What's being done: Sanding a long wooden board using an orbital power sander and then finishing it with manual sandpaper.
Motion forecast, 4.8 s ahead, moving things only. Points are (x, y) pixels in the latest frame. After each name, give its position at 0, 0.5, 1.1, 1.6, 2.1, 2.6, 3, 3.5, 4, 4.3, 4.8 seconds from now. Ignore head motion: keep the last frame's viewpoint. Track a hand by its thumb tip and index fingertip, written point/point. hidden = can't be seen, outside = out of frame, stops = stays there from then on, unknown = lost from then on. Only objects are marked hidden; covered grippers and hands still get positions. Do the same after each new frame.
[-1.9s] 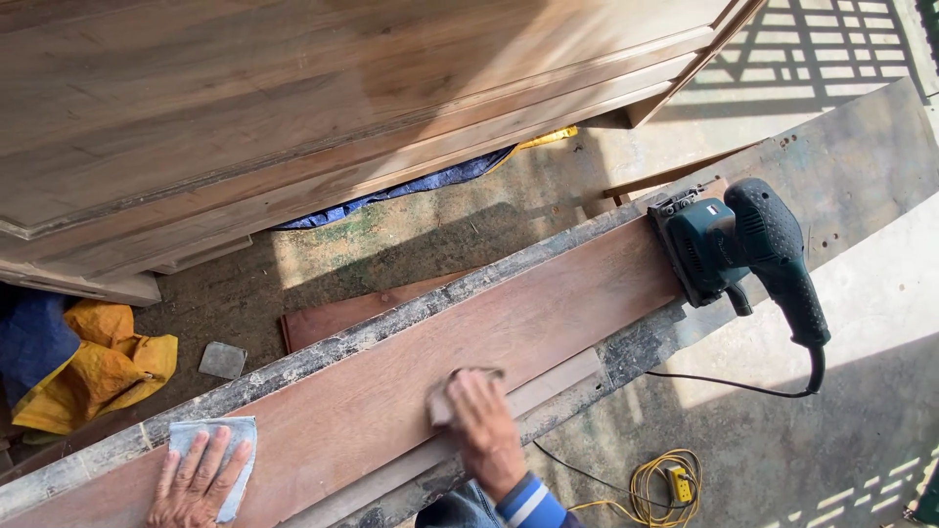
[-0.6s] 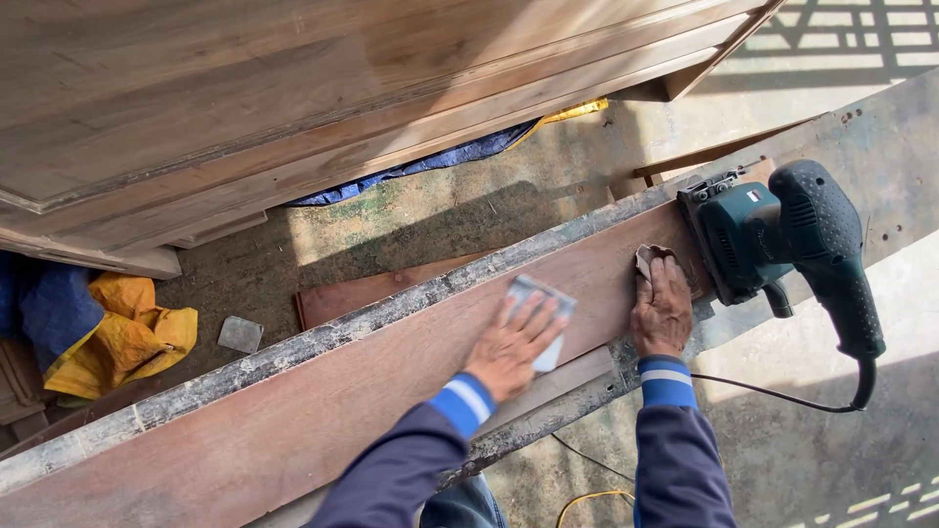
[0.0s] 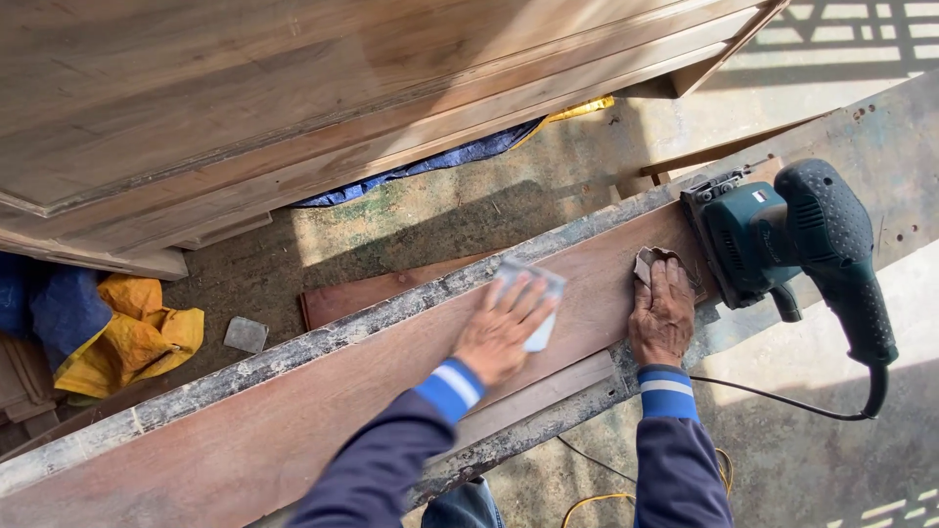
light blue-grey sandpaper sheet: (525, 301) (292, 425) (300, 415) (306, 411) (413, 347) (499, 303) (356, 372) (358, 373) (350, 375) (352, 375) (569, 330)
folded brown sandpaper piece: (656, 270) (373, 379) (491, 290) (510, 311) (628, 275) (628, 277) (544, 364) (577, 352) (582, 315) (446, 391) (656, 250)
left hand: (519, 346)/(550, 298) (326, 451)/(323, 404) (326, 455)/(327, 396) (348, 437)/(342, 389) (425, 382)/(455, 332) (487, 346)/(520, 304) (356, 411)/(384, 369) (355, 414)/(387, 369) (345, 417)/(380, 373) (343, 415)/(382, 369) (547, 369)/(584, 343)
right hand: (643, 282)/(659, 263) (397, 391)/(382, 355) (490, 306)/(490, 281) (505, 330)/(501, 303) (607, 289)/(620, 268) (602, 296)/(612, 274) (532, 378)/(541, 354) (563, 367)/(572, 343) (550, 334)/(557, 312) (450, 397)/(449, 365) (644, 266)/(656, 243)

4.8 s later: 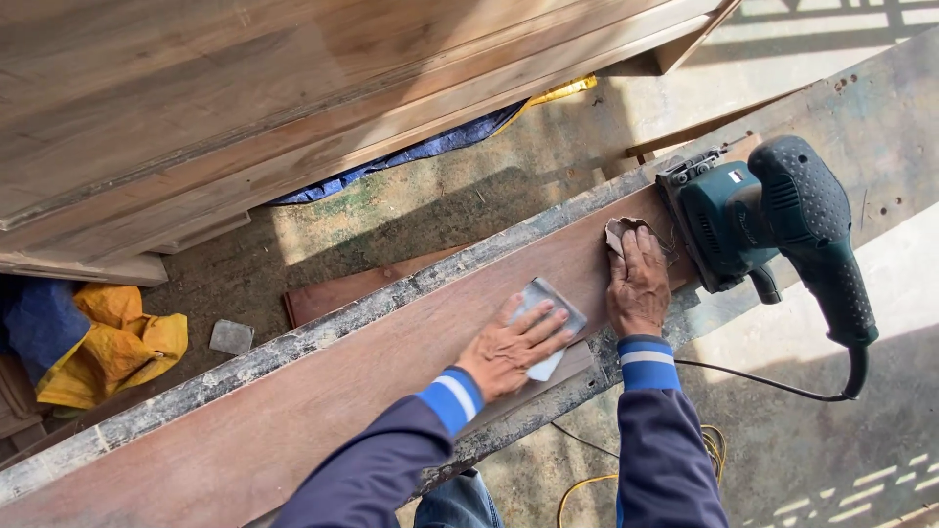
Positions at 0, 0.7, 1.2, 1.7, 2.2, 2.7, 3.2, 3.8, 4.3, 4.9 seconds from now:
light blue-grey sandpaper sheet: (544, 323) (495, 345) (327, 430) (193, 474) (173, 466) (168, 463) (162, 467) (379, 351) (433, 333) (375, 423)
folded brown sandpaper piece: (629, 239) (612, 275) (568, 338) (415, 395) (275, 400) (295, 383) (316, 370) (506, 336) (546, 329) (550, 321)
left hand: (524, 363)/(560, 335) (481, 389)/(512, 356) (337, 470)/(362, 427) (215, 512)/(227, 464) (179, 508)/(194, 455) (174, 505)/(189, 455) (169, 510)/(184, 459) (383, 389)/(391, 345) (429, 369)/(434, 323) (381, 463)/(370, 415)
right hand: (618, 255)/(629, 232) (594, 294)/(607, 269) (557, 354)/(561, 329) (424, 410)/(411, 381) (294, 407)/(277, 379) (302, 394)/(297, 366) (323, 383)/(317, 353) (489, 344)/(506, 323) (525, 340)/(538, 319) (533, 332)/(546, 313)

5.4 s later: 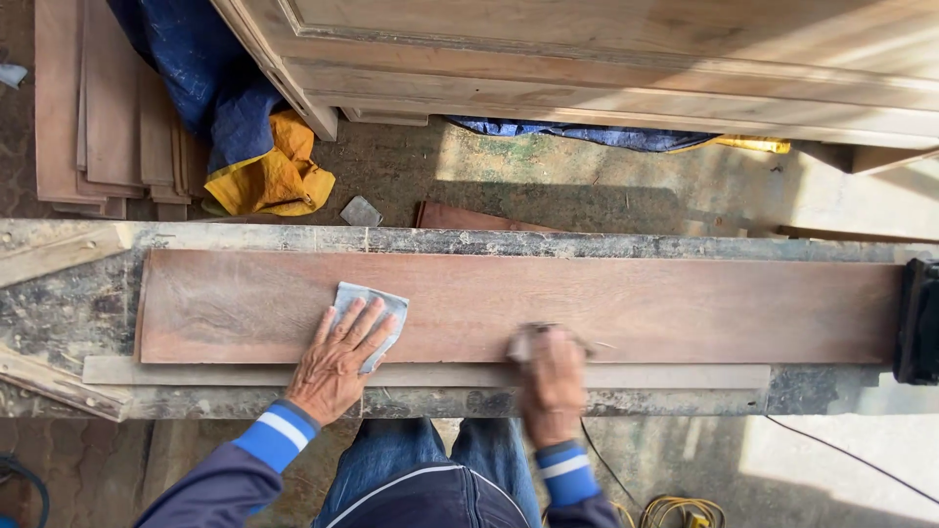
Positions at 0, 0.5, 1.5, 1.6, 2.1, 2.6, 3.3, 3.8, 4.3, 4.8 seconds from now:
light blue-grey sandpaper sheet: (368, 323) (372, 319) (448, 304) (484, 305) (624, 310) (680, 289) (216, 280) (211, 283) (208, 285) (202, 287)
folded brown sandpaper piece: (544, 345) (488, 345) (622, 317) (579, 327) (788, 299) (798, 309) (363, 274) (297, 262) (380, 243) (548, 269)
left hand: (377, 365)/(395, 320) (388, 352)/(398, 311) (459, 342)/(472, 300) (487, 346)/(510, 300) (612, 353)/(645, 312) (655, 325)/(693, 288) (257, 297)/(231, 256) (257, 309)/(223, 261) (257, 312)/(222, 261) (245, 309)/(221, 265)
right hand: (540, 363)/(546, 335) (476, 355)/(492, 333) (604, 322)/(623, 308) (575, 337)/(589, 312) (765, 304)/(785, 293) (783, 321)/(800, 308) (375, 299)/(361, 264) (302, 281)/(292, 245) (374, 267)/(369, 238) (516, 265)/(536, 250)

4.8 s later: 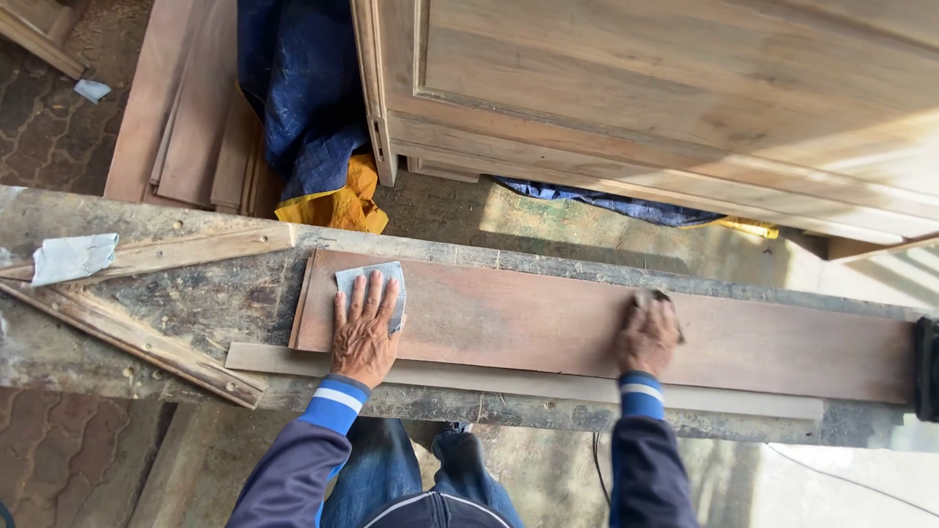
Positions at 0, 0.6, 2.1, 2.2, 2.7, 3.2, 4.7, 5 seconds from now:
light blue-grey sandpaper sheet: (371, 296) (386, 291) (526, 324) (594, 326) (547, 316) (380, 327) (340, 291) (482, 296)
folded brown sandpaper piece: (654, 311) (631, 327) (701, 329) (704, 324) (702, 325) (511, 283) (542, 302) (565, 314)
left hand: (403, 320)/(391, 279) (398, 332)/(411, 283) (515, 358)/(555, 328) (560, 362)/(604, 332) (540, 346)/(570, 312) (390, 362)/(400, 310) (388, 305)/(344, 268) (486, 305)/(472, 274)
right hand: (627, 305)/(640, 294) (602, 329)/(614, 314) (680, 328)/(696, 318) (680, 326)/(696, 316) (677, 326)/(694, 315) (505, 306)/(505, 278) (545, 320)/(529, 298) (570, 336)/(559, 311)

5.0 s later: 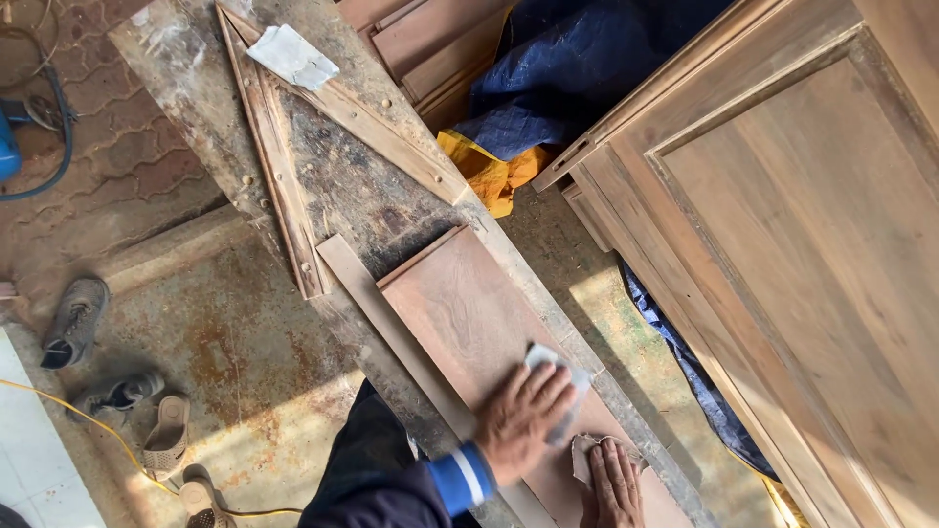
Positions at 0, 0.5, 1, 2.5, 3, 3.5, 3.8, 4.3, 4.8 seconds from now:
light blue-grey sandpaper sheet: (555, 389) (541, 351) (495, 281) (483, 265) (469, 240) (612, 422) (500, 294) (578, 373) (543, 349)
folded brown sandpaper piece: (600, 458) (635, 504) (644, 503) hidden hidden outside outside outside outside
left hand: (550, 397)/(565, 365) (538, 363)/(549, 330) (519, 312)/(509, 268) (506, 286)/(501, 252) (493, 272)/(493, 222) (614, 447)/(627, 410) (527, 336)/(551, 300) (579, 403)/(602, 372) (545, 388)/(568, 350)
right hand: (586, 478)/(598, 450) (616, 506)/(632, 488) (623, 518)/(640, 496) unknown

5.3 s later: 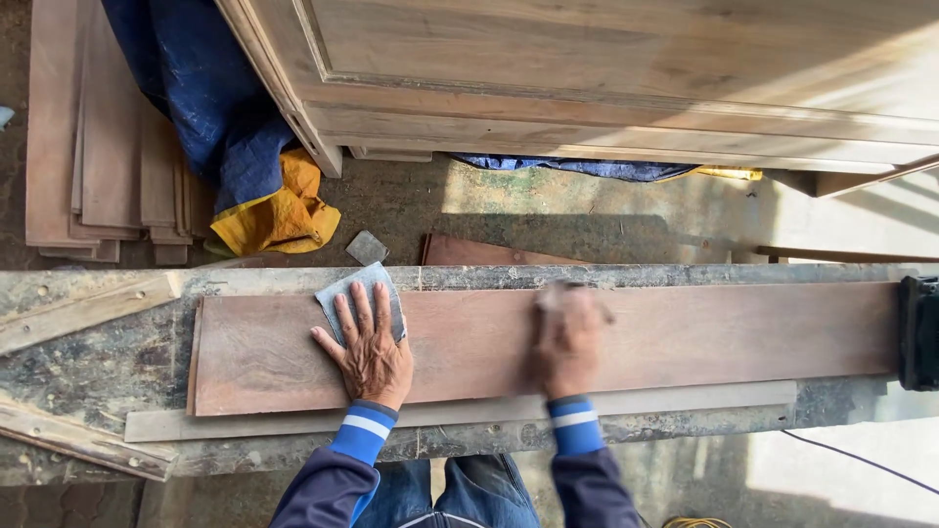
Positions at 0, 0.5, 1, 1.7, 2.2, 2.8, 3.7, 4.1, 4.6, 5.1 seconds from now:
light blue-grey sandpaper sheet: (361, 304) (357, 300) (575, 327) (530, 309) (547, 295) (571, 290) (557, 324) (556, 322) (688, 304) (712, 302)
folded brown sandpaper piece: (569, 304) (623, 310) (731, 314) (736, 312) (741, 310) (752, 309) (739, 288) (752, 283) (826, 318) (834, 318)
left hand: (403, 322)/(379, 285) (397, 319)/(375, 282) (589, 352)/(593, 304) (546, 330)/(547, 288) (565, 313)/(563, 274) (587, 313)/(597, 268) (565, 355)/(582, 305) (571, 357)/(582, 304) (685, 334)/(712, 296) (701, 334)/(736, 300)
right hand: (556, 315)/(572, 291) (610, 309)/(623, 299) (706, 323)/(718, 309) (715, 322)/(728, 304) (719, 320)/(732, 302) (731, 319)/(742, 301) (703, 297)/(716, 278) (717, 293)/(728, 274) (809, 327)/(823, 313) (813, 325)/(826, 313)

